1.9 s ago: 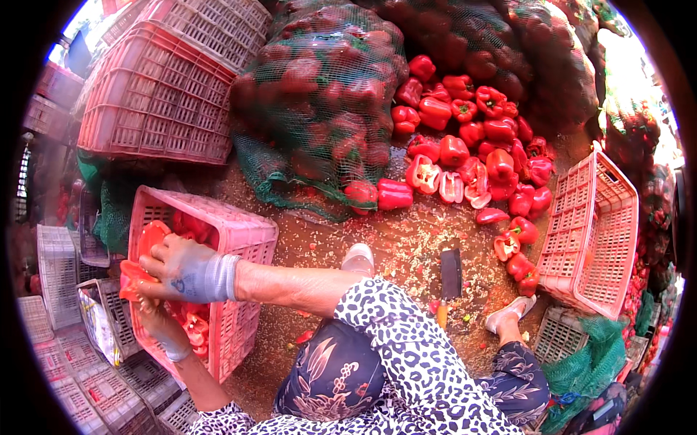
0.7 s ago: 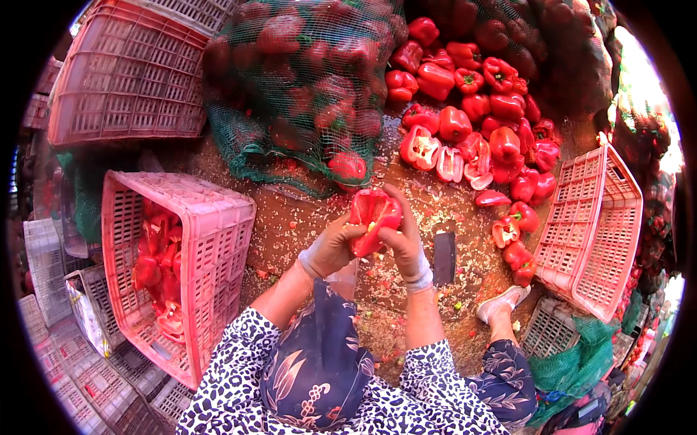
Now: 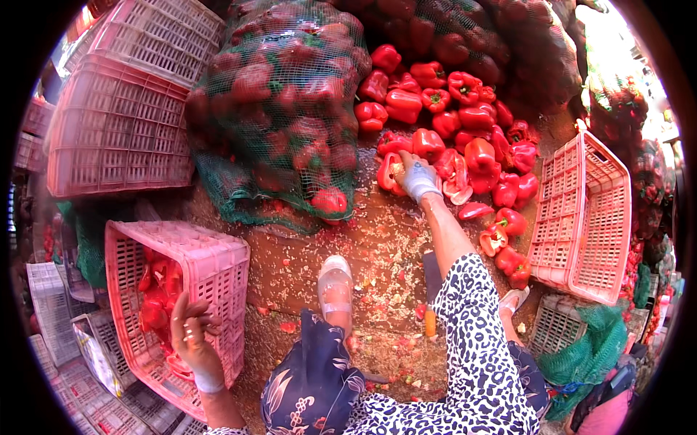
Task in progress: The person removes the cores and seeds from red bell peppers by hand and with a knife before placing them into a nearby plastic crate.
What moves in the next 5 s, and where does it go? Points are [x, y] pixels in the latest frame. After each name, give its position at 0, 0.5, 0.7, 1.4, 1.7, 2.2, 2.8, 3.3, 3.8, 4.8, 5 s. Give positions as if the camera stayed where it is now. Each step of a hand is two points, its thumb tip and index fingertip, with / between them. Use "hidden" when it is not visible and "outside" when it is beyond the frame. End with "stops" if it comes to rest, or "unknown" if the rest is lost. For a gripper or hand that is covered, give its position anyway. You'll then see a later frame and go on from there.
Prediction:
cut-open red bell pepper: [392, 174] [373, 236] [362, 258] [356, 255] [358, 256] [368, 258] [362, 262] [359, 266] [266, 283] [168, 263] hidden
pale pepper core: hidden [378, 233] [372, 255] [366, 248] [366, 247] [378, 250] [370, 255] [363, 240] [394, 234] hidden hidden
left hand: [193, 315]/[188, 295] [358, 252]/[347, 219] [369, 258]/[362, 232] [356, 242]/[355, 233] [360, 243]/[354, 230] [372, 237]/[366, 233] [366, 237]/[363, 236] [353, 238]/[351, 239] [237, 257]/[239, 247] [153, 261]/[151, 243] [240, 272]/[245, 247]
right hand: [398, 174]/[404, 153] [382, 238]/[379, 214] [373, 262]/[368, 235] [366, 258]/[370, 235] [371, 259]/[375, 239] [375, 258]/[381, 241] [368, 264]/[370, 239] [357, 245]/[366, 230] [402, 233]/[390, 226] [552, 417]/[564, 414] [547, 291]/[559, 278]

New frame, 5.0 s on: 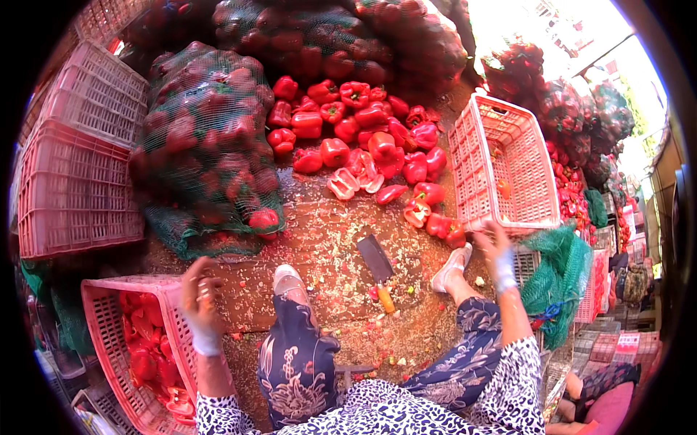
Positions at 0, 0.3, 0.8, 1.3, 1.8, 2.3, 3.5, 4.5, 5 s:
red pepper half with pale ribs: [343, 184] [343, 184] [345, 184] [259, 191] hidden hidden hidden hidden hidden
split red pepper pieces: [366, 172] [366, 172] [367, 173] [274, 226] hidden hidden hidden hidden hidden
red pepper slice: [390, 194] [390, 194] [390, 194] [390, 194] [390, 194] [386, 196] [295, 247] [314, 266] [321, 274]
red pepper half with core: [417, 213] [417, 213] [417, 213] [417, 213] [417, 213] [417, 213] [417, 213] [417, 213] [394, 218]
left hand: [204, 280]/[204, 260] [306, 212]/[306, 211] [340, 185]/[326, 177] [263, 230]/[267, 214] [154, 365]/[152, 358] [190, 315]/[176, 299] [289, 237]/[295, 230] [310, 252]/[317, 249] [317, 261]/[321, 257]
right hand: [477, 235]/[486, 221] [378, 176]/[392, 180] [373, 179]/[381, 180] [285, 223]/[284, 201] [267, 243]/[264, 218] [394, 197]/[400, 181] [309, 253]/[304, 235] [404, 236]/[415, 219] [399, 217]/[404, 209]

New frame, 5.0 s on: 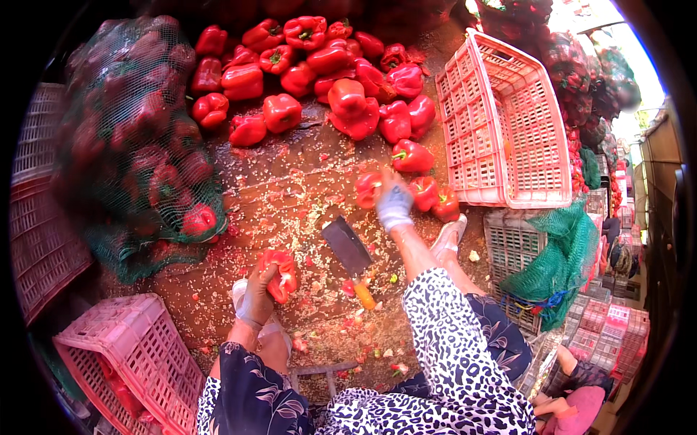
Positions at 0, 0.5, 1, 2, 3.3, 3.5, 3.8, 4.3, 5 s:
red pepper slice: [280, 275] [250, 258] [239, 274] hidden hidden hidden hidden hidden hidden
red pepper half with core: [369, 189] [265, 258] [251, 255] hidden hidden hidden hidden hidden hidden
torn red pepper with seeds: hidden hidden hidden hidden [337, 115] [266, 131] [114, 296] [76, 406] hidden
seedy pepper core with green stem: hidden hidden hidden hidden [316, 103] [232, 127] [103, 312] [108, 383] hidden
cracked red bell pepper: [355, 122] [355, 122] [355, 122] [348, 118] [320, 168] stops
left hand: [271, 263]/[278, 253] [265, 267]/[257, 241] [248, 269]/[255, 249] [136, 369]/[126, 362] [141, 372]/[122, 366] [138, 369]/[114, 365] [133, 343]/[84, 330] [110, 386]/[112, 371] [152, 389]/[142, 377]
right hand: [376, 188]/[381, 176] [269, 261]/[264, 233] [258, 262]/[266, 226] [328, 131]/[342, 116] [358, 118]/[345, 120] [312, 135]/[293, 150] [131, 294]/[118, 279] unknown

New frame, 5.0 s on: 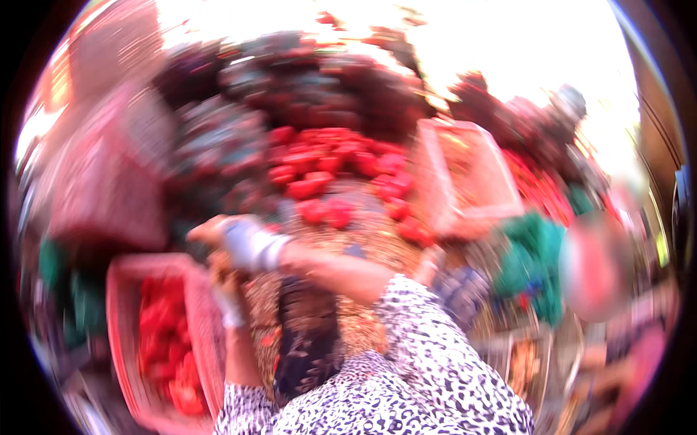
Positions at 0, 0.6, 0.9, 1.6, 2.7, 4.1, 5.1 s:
cracked red bell pepper: [339, 213] [339, 213] [339, 213] [344, 217] [249, 244] [184, 382] hidden
long split red pepper: [371, 167] [371, 167] [371, 167] [371, 167] [371, 167] [371, 167] [357, 173]
left hand: [235, 261]/[234, 251] [270, 248]/[273, 242] [281, 252]/[283, 248] [311, 259]/[308, 256] [248, 249]/[241, 232] [200, 402]/[196, 396] [285, 273]/[285, 262]
right hand: [220, 257]/[203, 233] [543, 368]/[552, 365] [510, 282]/[515, 271] [342, 218]/[347, 205] [261, 247]/[250, 224] [179, 333]/[168, 324] [360, 175]/[363, 161]

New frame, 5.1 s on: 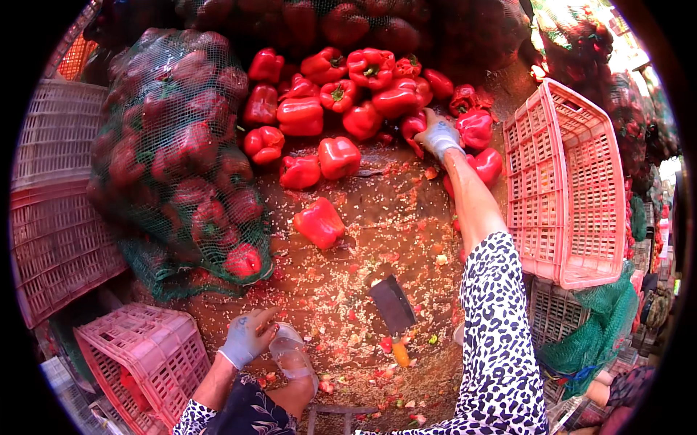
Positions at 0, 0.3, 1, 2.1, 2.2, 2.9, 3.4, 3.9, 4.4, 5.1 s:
long split red pepper: [415, 130] [353, 206] [278, 296] [141, 400] hidden hidden hidden hidden hidden hidden
plump red bell pepper: [475, 128] [475, 128] [475, 128] [475, 128] [475, 128] [475, 128] [475, 128] [475, 128] [477, 138] [375, 204]
left hand: [276, 327]/[277, 306] [296, 296]/[285, 265] [294, 289]/[285, 266] [158, 394]/[140, 382] [176, 383]/[161, 367] [180, 386]/[164, 365] [163, 388]/[156, 374] [206, 305]/[195, 277] [199, 172]/[174, 143] [198, 176]/[167, 149]
right hand: [420, 138]/[428, 112] [363, 202]/[368, 194] [304, 288]/[307, 266] [419, 352]/[414, 333] [430, 373]/[425, 357] outside [572, 404]/[578, 399] [496, 214]/[505, 193] [474, 121]/[487, 119] [468, 111]/[481, 101]

